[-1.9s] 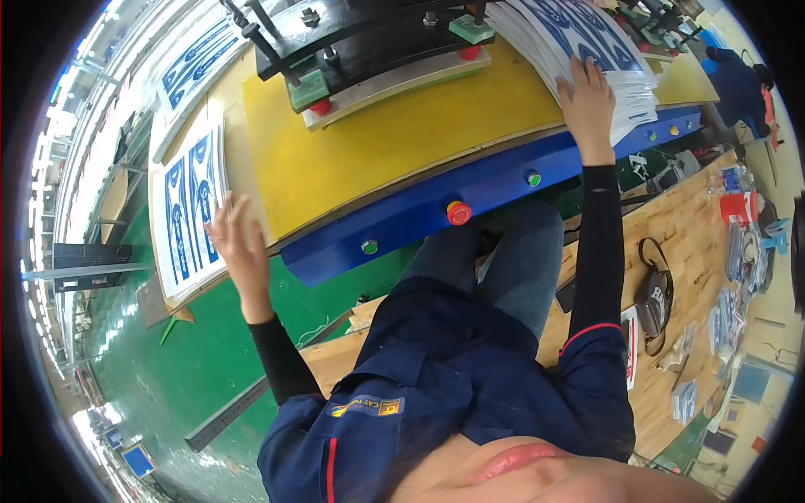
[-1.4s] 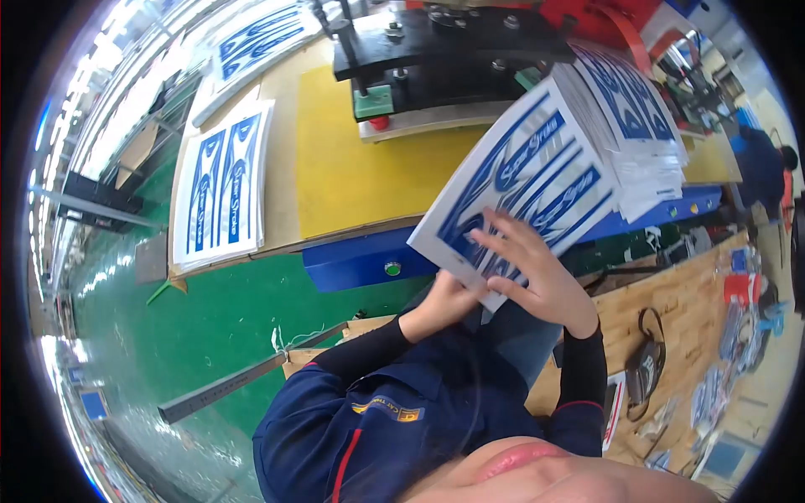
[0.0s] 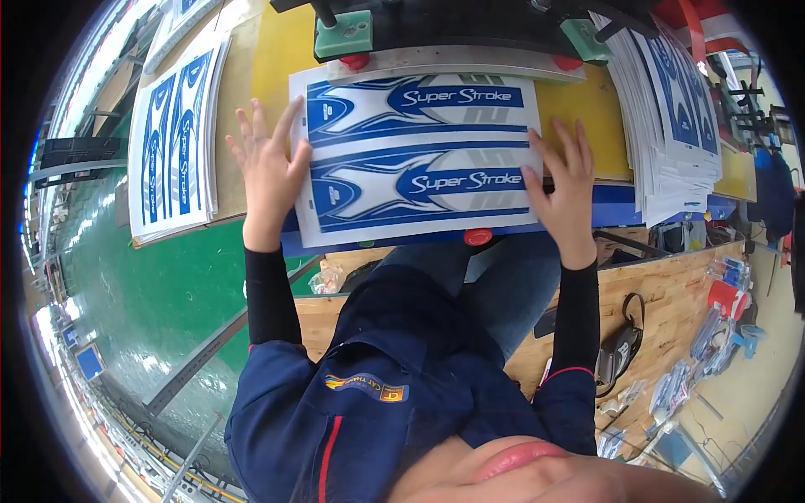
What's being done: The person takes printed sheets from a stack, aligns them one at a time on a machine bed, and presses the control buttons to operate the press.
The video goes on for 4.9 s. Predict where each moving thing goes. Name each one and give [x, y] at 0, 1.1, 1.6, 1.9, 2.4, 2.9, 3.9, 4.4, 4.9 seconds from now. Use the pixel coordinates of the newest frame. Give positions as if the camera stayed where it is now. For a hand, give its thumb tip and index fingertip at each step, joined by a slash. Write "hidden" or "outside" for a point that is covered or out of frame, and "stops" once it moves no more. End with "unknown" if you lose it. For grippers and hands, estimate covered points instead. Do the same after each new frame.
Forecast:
blue and white Super Stroke printed sheet: [418, 153] [449, 121] [448, 137] [447, 137] [450, 129] stops
left hand: [300, 141]/[296, 102] [329, 140]/[335, 114] [323, 149]/[330, 143] [321, 149]/[330, 144] [324, 139]/[335, 117] [331, 137]/[339, 104] stops
right hand: [529, 163]/[532, 131] [570, 119]/[570, 96] [578, 130]/[572, 120] [578, 130]/[574, 121] [569, 123]/[571, 107] [567, 123]/[570, 94] stops

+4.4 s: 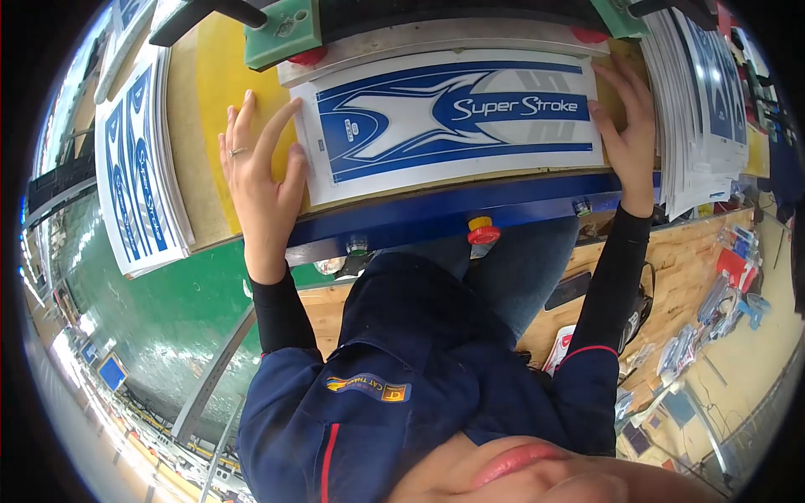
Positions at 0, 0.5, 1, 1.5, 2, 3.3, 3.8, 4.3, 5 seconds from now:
right hand: [593, 101]/[596, 67] [592, 101]/[596, 67] [593, 100]/[595, 67] [590, 100]/[594, 66] [593, 99]/[594, 66] [592, 100]/[595, 68] [608, 114]/[619, 86] [582, 213]/[607, 155] [502, 427]/[524, 356]

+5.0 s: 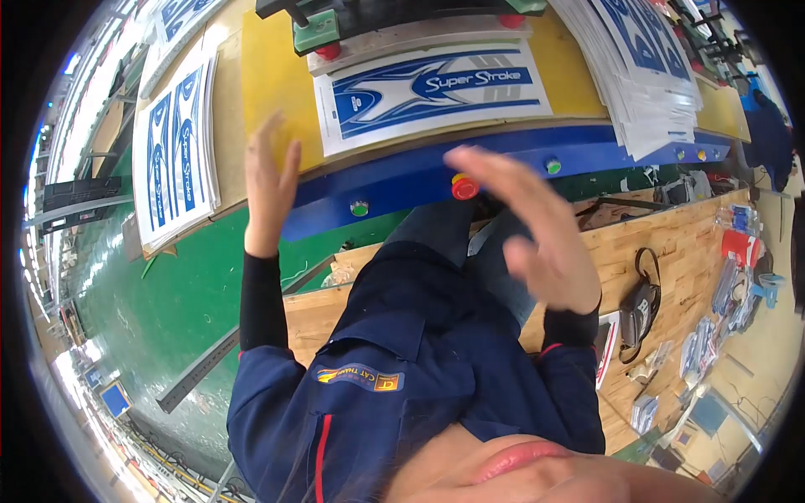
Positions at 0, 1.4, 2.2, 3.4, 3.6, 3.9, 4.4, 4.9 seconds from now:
blue and white Super Stroke printed sheet: [430, 92] [430, 92] [430, 92] [430, 92] [430, 92] [430, 92] [420, 77] [417, 59]
left hand: [302, 143]/[278, 112] [282, 130]/[264, 110] [280, 131]/[265, 113] [264, 281]/[338, 218] [191, 370]/[240, 448] [372, 329]/[389, 332] [309, 167]/[318, 131] [325, 123]/[324, 90]
right hand: [478, 264]/[470, 163] outside outside [615, 441]/[605, 425] [506, 413]/[503, 389] [498, 191]/[489, 171] [527, 120]/[529, 89] [524, 75]/[522, 47]

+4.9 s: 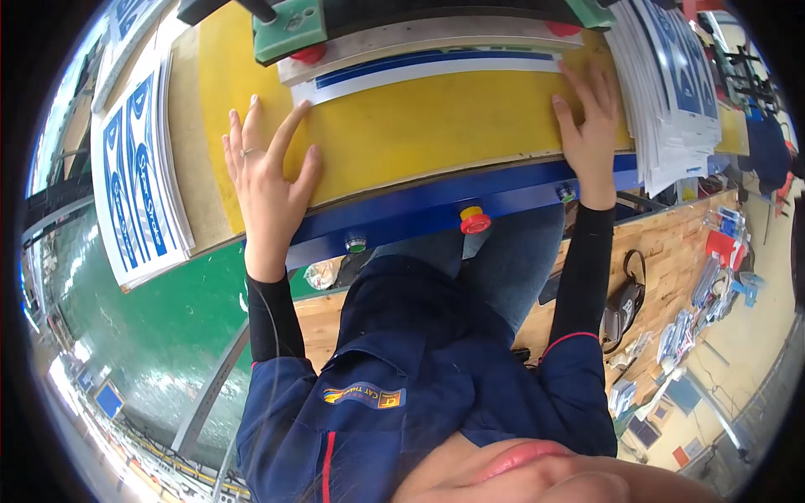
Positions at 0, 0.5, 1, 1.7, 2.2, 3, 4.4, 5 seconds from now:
right hand: [556, 97]/[560, 63] [555, 96]/[562, 61] [556, 96]/[559, 62] [553, 97]/[560, 62] [553, 96]/[562, 64] [552, 96]/[560, 63] [554, 96]/[561, 64] [558, 110]/[578, 66]

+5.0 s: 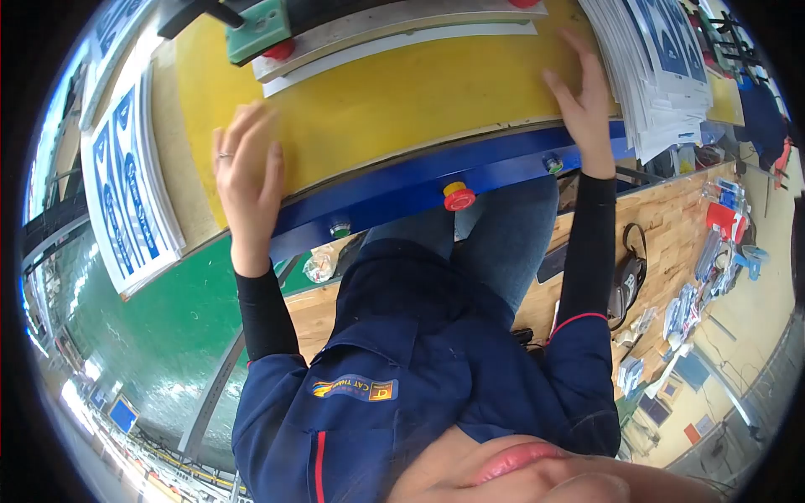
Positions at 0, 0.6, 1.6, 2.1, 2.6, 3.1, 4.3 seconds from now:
left hand: [282, 153]/[273, 110] [333, 229]/[335, 195] unknown
right hand: [535, 77]/[551, 32] [560, 157]/[565, 88] [562, 270]/[562, 268] [566, 264]/[560, 268] [564, 269]/[559, 269] [564, 266]/[559, 267] [539, 219]/[539, 211]

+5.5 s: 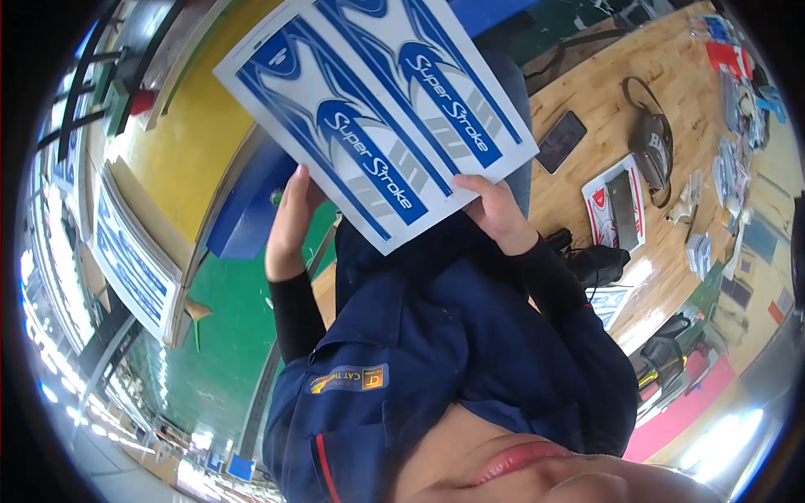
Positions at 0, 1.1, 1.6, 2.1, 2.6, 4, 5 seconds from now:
blue and white Super Stroke printed sheet: [381, 111] [251, 161] [113, 269] [123, 262] stops
blue and white Super Stroke printed sheet: hidden hidden hidden hidden hidden [246, 133] [249, 66]
left hand: [296, 161]/[333, 156] [212, 218]/[214, 203] [92, 311]/[75, 323] [142, 222]/[121, 228] [164, 207]/[146, 187] [183, 208]/[172, 208] [190, 163]/[178, 138]
right hand: [454, 175]/[443, 148] [441, 151]/[421, 146] [458, 132]/[442, 129] unknown

